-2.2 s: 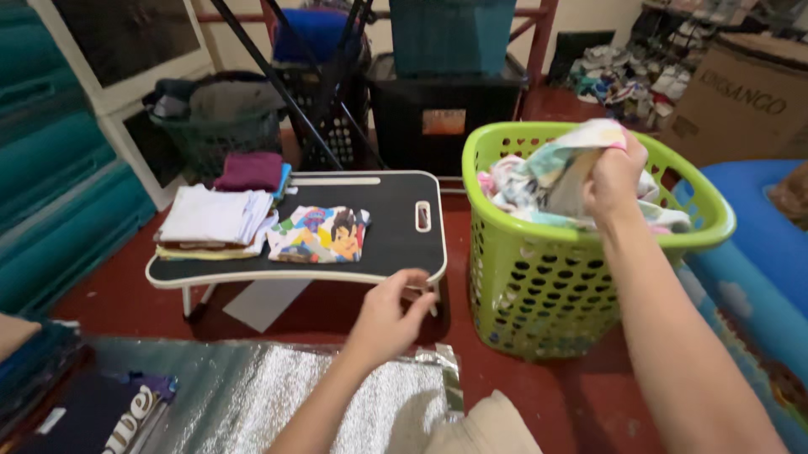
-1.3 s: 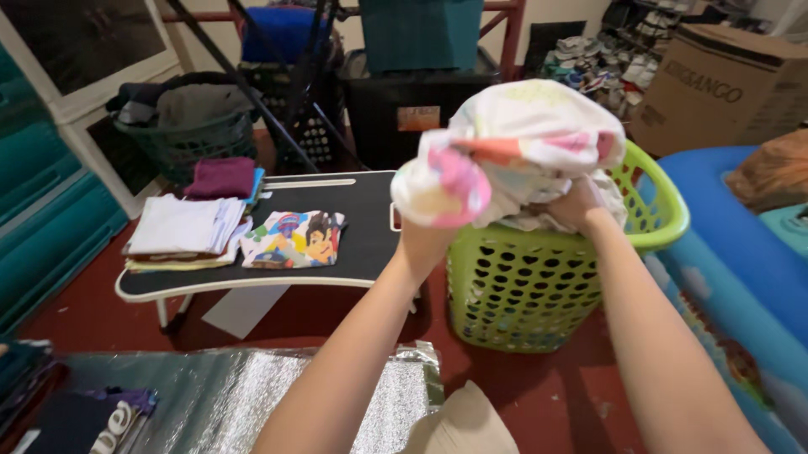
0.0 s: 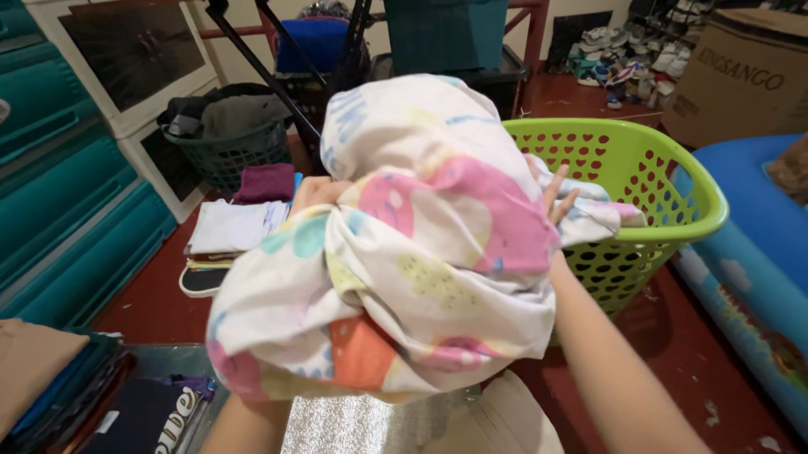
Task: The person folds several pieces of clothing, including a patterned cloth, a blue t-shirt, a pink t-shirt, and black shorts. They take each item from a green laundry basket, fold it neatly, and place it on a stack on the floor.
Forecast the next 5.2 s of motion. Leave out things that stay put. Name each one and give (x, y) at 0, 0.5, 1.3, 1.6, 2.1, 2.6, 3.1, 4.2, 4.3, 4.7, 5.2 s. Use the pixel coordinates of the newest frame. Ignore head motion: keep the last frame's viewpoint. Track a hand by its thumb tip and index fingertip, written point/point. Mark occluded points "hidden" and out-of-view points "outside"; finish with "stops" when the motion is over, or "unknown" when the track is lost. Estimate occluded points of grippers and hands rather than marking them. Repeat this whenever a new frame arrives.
white cloth with colorful pattern: (404, 246) (428, 202) (483, 242) (771, 374) outside outside hidden hidden hidden hidden hidden
blue t-shirt: hidden hidden hidden hidden (560, 219) (560, 219) (520, 217) (367, 101) (321, 143) (289, 332) (327, 384)
dusty pink t-shirt: hidden hidden hidden hidden hidden hidden hidden hidden (562, 226) (512, 249) (512, 249)
left hand: (290, 302)/(289, 287) (406, 258)/(392, 231) (450, 336)/(442, 268) (520, 371)/(536, 349) (565, 433)/(577, 426) (513, 328)/(519, 313) (529, 255)/(519, 214) (401, 177)/(345, 134) (344, 185)/(288, 154) (247, 294)/(239, 274) (288, 331)/(298, 321)
right hand: (476, 226)/(498, 183) (473, 128)/(494, 91) (501, 290)/(521, 229) outside outside (661, 237)/(667, 222) (548, 239)/(534, 221) outside (373, 25)/(348, 18) (308, 229)/(314, 232) (326, 360)/(327, 332)

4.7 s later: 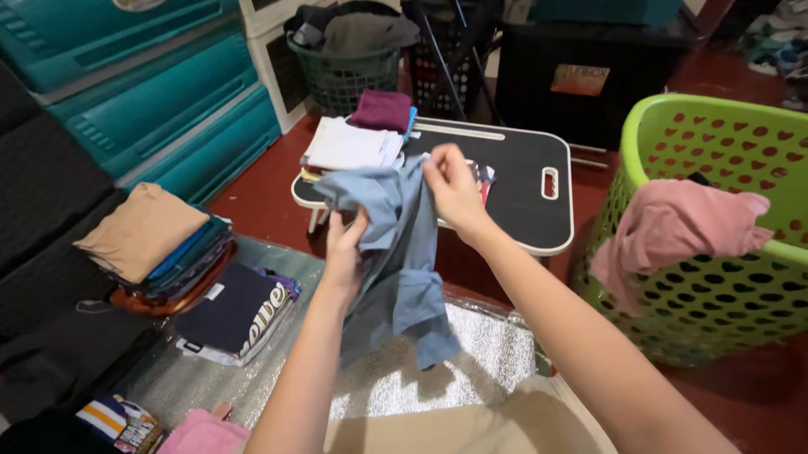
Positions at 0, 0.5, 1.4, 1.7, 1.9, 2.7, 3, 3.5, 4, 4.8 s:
blue t-shirt: (391, 259) (411, 315) (355, 326) (387, 322) (370, 332) (387, 351) (411, 341) (388, 365) (403, 348) (370, 342)
left hand: (363, 214)/(354, 194) (388, 258)/(399, 251) (392, 378)/(363, 333) (389, 369)/(386, 361) (362, 320)/(370, 322) (376, 348)/(375, 340) (276, 349)/(274, 333) (381, 316)/(393, 318) (388, 343)/(357, 314) (318, 315)/(325, 302)
right hand: (427, 166)/(432, 170) (412, 294)/(416, 269) (388, 272)/(385, 277) (388, 244)/(385, 238) (393, 355)/(384, 299) (427, 324)/(421, 325) (536, 265)/(525, 262) (381, 342)/(370, 339) (401, 295)/(382, 291) (453, 322)/(450, 313)

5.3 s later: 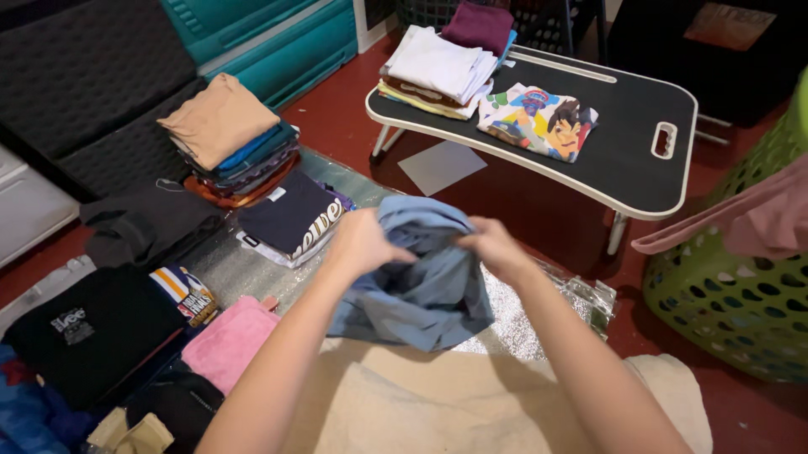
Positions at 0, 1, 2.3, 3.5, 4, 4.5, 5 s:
blue t-shirt: (417, 277) (450, 282) (407, 301) (463, 266) (454, 282) (403, 257) (436, 281)
left hand: (407, 259)/(392, 227) (482, 262)/(460, 261) (406, 254)/(399, 246) (387, 296)/(376, 279) (389, 271)/(405, 250) (428, 215)/(443, 213) (416, 216)/(450, 228)
right hand: (456, 239)/(448, 227) (452, 233)/(438, 213) (619, 167)/(635, 196) (545, 207)/(542, 180) (538, 197)/(547, 188) (445, 254)/(427, 253) (417, 261)/(405, 264)

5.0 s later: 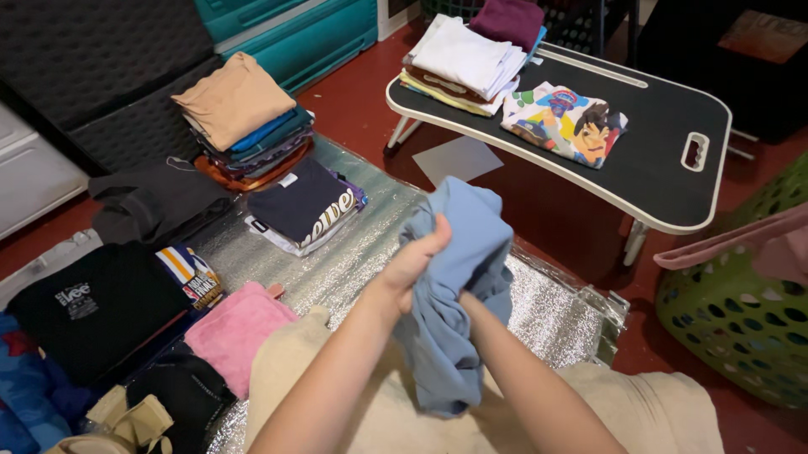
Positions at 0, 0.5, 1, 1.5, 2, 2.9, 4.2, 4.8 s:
blue t-shirt: (454, 284) (445, 291) (425, 228) (431, 255) (458, 272) (473, 245) (453, 286) (565, 257)
left hand: (442, 216)/(475, 230) (413, 212)/(451, 224) (266, 167)/(316, 177) (228, 158)/(243, 162) (416, 154)/(404, 148) (293, 207)/(290, 183) (466, 250)/(473, 195) (345, 269)/(355, 246)
right hand: (433, 260)/(420, 263) (410, 271)/(395, 273) (642, 165)/(675, 132) (715, 222)/(715, 205) (380, 342)/(368, 314) (716, 203)/(726, 193) (483, 214)/(479, 205) (784, 152)/(771, 161)

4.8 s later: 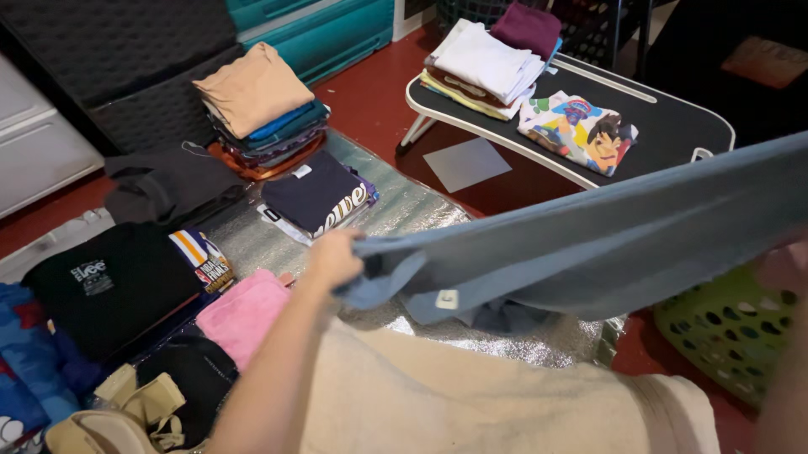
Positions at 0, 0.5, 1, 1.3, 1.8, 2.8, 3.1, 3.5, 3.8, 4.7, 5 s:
blue t-shirt: (568, 252) (536, 276) (528, 298) (538, 293) (538, 298) (453, 221) (450, 267) (435, 288) (426, 289) (426, 296) (420, 294)
left hand: (355, 258)/(365, 237) (349, 243)/(339, 254) (354, 229)/(376, 232) (390, 247)/(411, 278) (389, 241)/(386, 216) (293, 130)/(282, 74) (356, 199)/(358, 175) (352, 192)/(348, 151) (347, 312)/(329, 272) (288, 286)/(284, 278) (280, 291)/(281, 279)
right hand: (772, 163)/(760, 171) (692, 202)/(679, 200) (663, 245)/(658, 246) (680, 231)/(675, 234) (703, 238)/(696, 240) (722, 158)/(712, 173) (647, 211)/(637, 217) (566, 232)/(573, 237) (531, 299)/(548, 296) (548, 290)/(553, 287) (537, 296)/(533, 303)

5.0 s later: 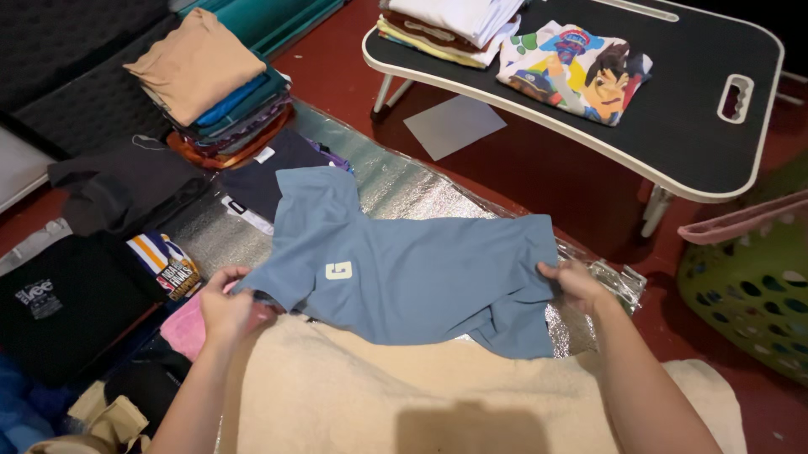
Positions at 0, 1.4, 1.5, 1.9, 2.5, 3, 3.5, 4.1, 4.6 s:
blue t-shirt: (407, 275) (399, 123) (401, 119) (414, 249) (415, 253) (419, 249) (417, 248) (413, 265) (413, 257)
left hand: (250, 288)/(249, 275) (53, 114)/(27, 63) (84, 153)/(79, 114) (254, 303)/(258, 301) (281, 300)/(266, 304) (261, 281)/(256, 293) (246, 293)/(248, 295) (254, 322)/(245, 319) (322, 204)/(314, 196)
right hand: (540, 264)/(537, 271) (732, 150)/(714, 135) (716, 172)/(698, 158) (588, 294)/(585, 291) (574, 286)/(567, 263) (578, 275)/(589, 284) (593, 259)/(596, 251) (564, 272)/(582, 238) (379, 218)/(382, 196)

